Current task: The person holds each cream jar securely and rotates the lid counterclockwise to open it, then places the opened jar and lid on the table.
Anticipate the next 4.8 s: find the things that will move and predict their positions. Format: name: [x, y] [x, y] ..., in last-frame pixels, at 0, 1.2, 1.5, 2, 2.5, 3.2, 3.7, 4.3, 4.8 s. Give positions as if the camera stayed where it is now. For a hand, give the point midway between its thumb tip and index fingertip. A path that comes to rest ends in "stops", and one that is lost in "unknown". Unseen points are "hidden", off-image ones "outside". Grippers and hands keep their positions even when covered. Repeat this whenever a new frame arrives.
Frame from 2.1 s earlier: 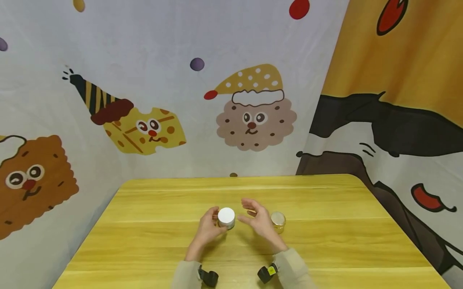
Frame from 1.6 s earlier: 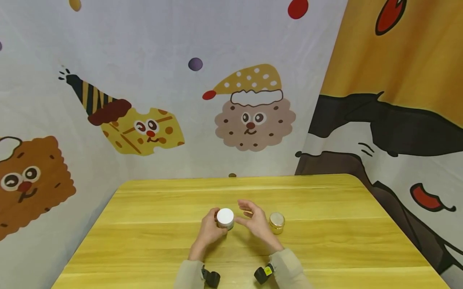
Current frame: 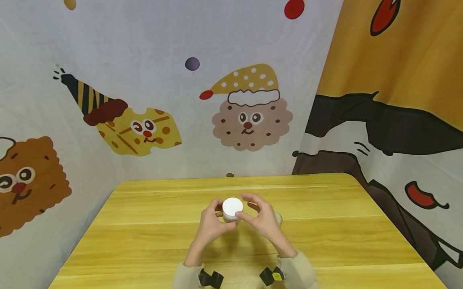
white round lid: [232, 206] [240, 205] stops
frosted cream jar with white top: [231, 217] [236, 218] [236, 218] [235, 219] [236, 219] [236, 220] [237, 221] [240, 222] [237, 220]

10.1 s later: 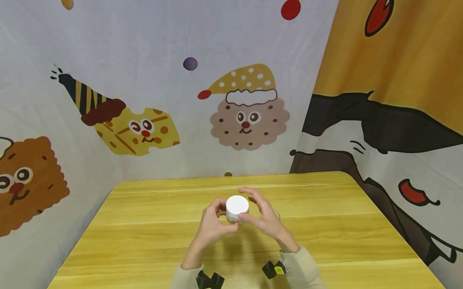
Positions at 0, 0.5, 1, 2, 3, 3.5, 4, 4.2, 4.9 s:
white round lid: [237, 205] [236, 205] [236, 205] [236, 205] [238, 203] [247, 198] [264, 198] [271, 197] [291, 202]
frosted cream jar with white top: [235, 218] [235, 218] [235, 218] [233, 217] [235, 217] [232, 211] [221, 208] [215, 207] [205, 208]
left hand: [237, 216] [237, 216] [237, 216] [235, 216] [237, 217] [233, 216] [222, 213] [216, 212] [205, 212]
right hand: [239, 204] [239, 203] [238, 205] [237, 206] [237, 205] [247, 199] [267, 199] [273, 200] [295, 203]

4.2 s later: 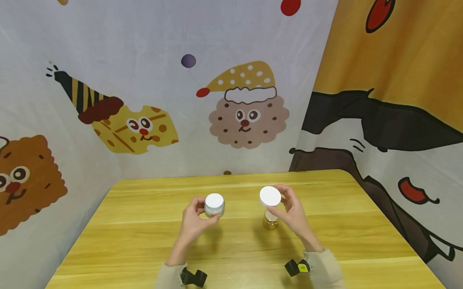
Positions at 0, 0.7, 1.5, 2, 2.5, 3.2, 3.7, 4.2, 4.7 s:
white round lid: [271, 196] [290, 201] [300, 205] [299, 212] [298, 218] [297, 222] stops
frosted cream jar with white top: [214, 206] [204, 207] [202, 207] [202, 207] [203, 208] [203, 208] [201, 208] [202, 212] [202, 214]
left hand: [215, 211] [204, 210] [202, 212] [202, 212] [203, 213] [203, 211] [202, 212] [203, 215] [203, 217]
right hand: [273, 199] [295, 201] [300, 205] [299, 212] [299, 219] [296, 225] stops

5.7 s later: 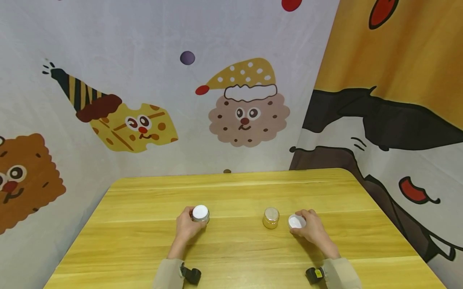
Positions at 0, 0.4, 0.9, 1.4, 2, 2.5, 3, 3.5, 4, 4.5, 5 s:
gold cream jar with lid: [271, 218] [271, 218] [271, 218] [271, 218] [271, 218] [270, 217] [269, 216] [260, 212] [251, 203] [245, 194] [244, 191]
left hand: [202, 218] [202, 214] [214, 202] [240, 204] [265, 217] [272, 220] [271, 220] [262, 215] [253, 205] [246, 196] [245, 193]
right hand: [296, 225] [296, 225] [296, 225] [296, 225] [296, 224] [295, 225] [295, 224] [294, 224] [294, 224] [293, 223] [283, 208]

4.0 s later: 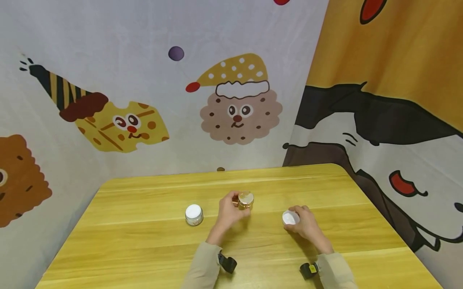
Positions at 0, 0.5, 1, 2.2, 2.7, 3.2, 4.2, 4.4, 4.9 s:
gold cream jar with lid: [245, 201] [240, 192] [238, 189] [239, 191] stops
left hand: [248, 203] [240, 195] [239, 191] [241, 193] [242, 195] stops
right hand: [289, 221] [288, 220] [278, 206] [241, 187] stops

